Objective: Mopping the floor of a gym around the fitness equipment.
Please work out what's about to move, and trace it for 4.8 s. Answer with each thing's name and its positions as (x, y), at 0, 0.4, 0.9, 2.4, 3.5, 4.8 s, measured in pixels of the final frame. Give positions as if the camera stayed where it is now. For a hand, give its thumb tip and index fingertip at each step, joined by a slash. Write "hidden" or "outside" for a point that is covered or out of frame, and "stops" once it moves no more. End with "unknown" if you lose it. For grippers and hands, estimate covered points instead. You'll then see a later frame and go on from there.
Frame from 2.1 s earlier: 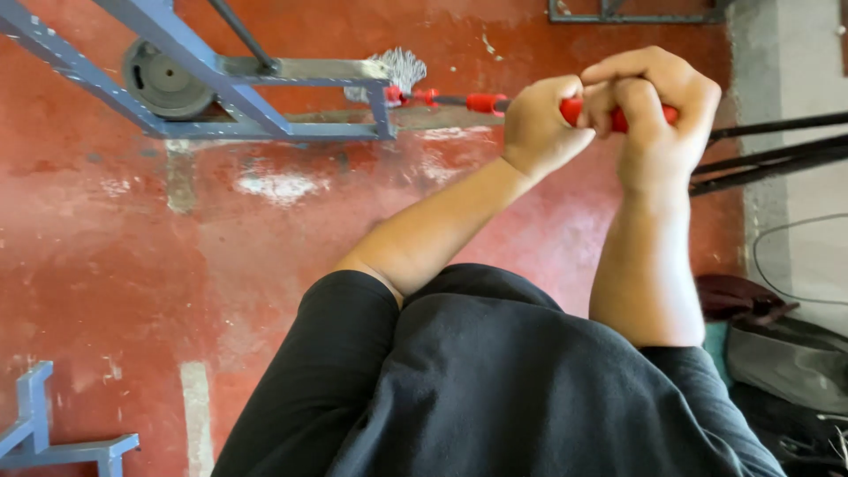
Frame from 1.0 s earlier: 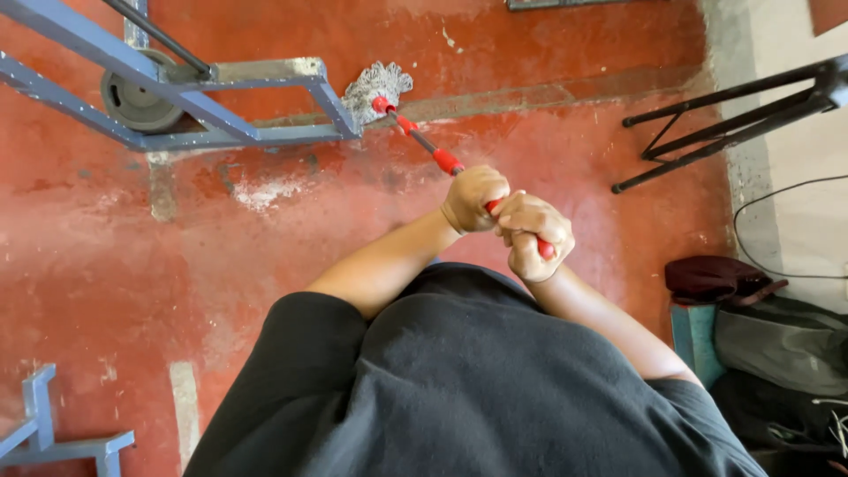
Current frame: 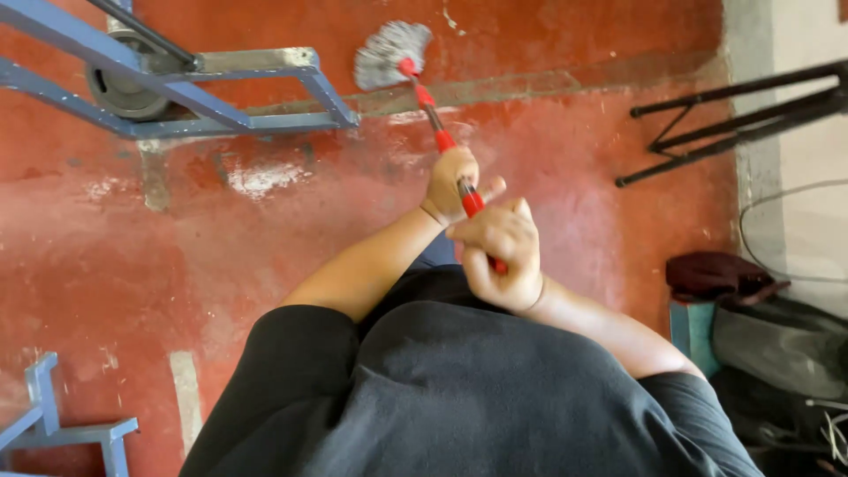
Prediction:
red-handled string mop: (444, 139) (406, 47) outside outside outside outside
left hand: (498, 184)/(474, 190) (459, 115)/(428, 117) outside (410, 101)/(406, 53) outside (412, 33)/outside
right hand: (477, 236)/(446, 235) (407, 135)/(389, 136) outside (417, 67)/(407, 66) outside outside

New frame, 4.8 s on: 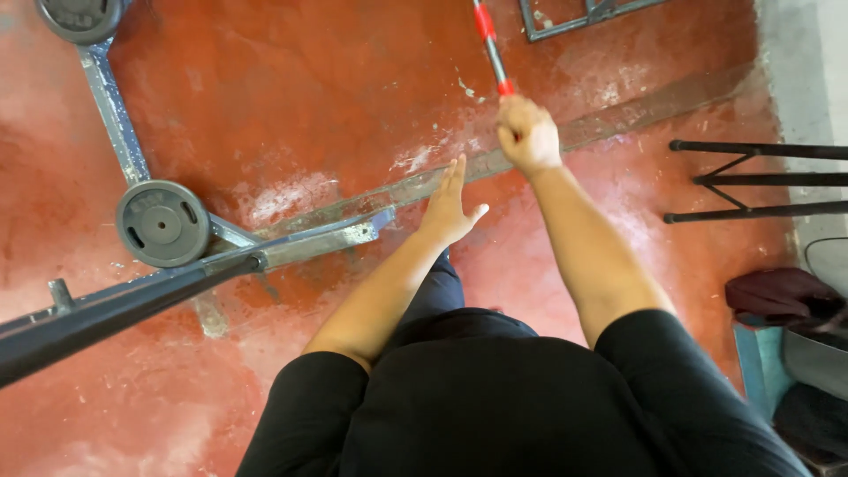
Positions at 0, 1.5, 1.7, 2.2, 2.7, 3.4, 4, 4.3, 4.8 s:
red-handled string mop: (484, 21) (538, 32) (520, 51) (521, 62) (625, 307) (642, 309) (659, 272) (702, 262) (647, 159)
left hand: (484, 210)/(462, 156) (511, 202)/(498, 156) (496, 198)/(493, 151) (513, 217)/(499, 173) (627, 304)/(614, 260) (623, 310)/(607, 307) (653, 273)/(623, 280) (707, 262)/(664, 275) (653, 192)/(626, 201)
right hand: (501, 122)/(498, 124) (541, 127)/(533, 126) (518, 168)/(513, 185) (526, 161)/(515, 166) (654, 410)/(645, 416) (648, 460)/(636, 462) (645, 417)/(633, 414) (706, 471)/(691, 473) (629, 328)/(614, 317)

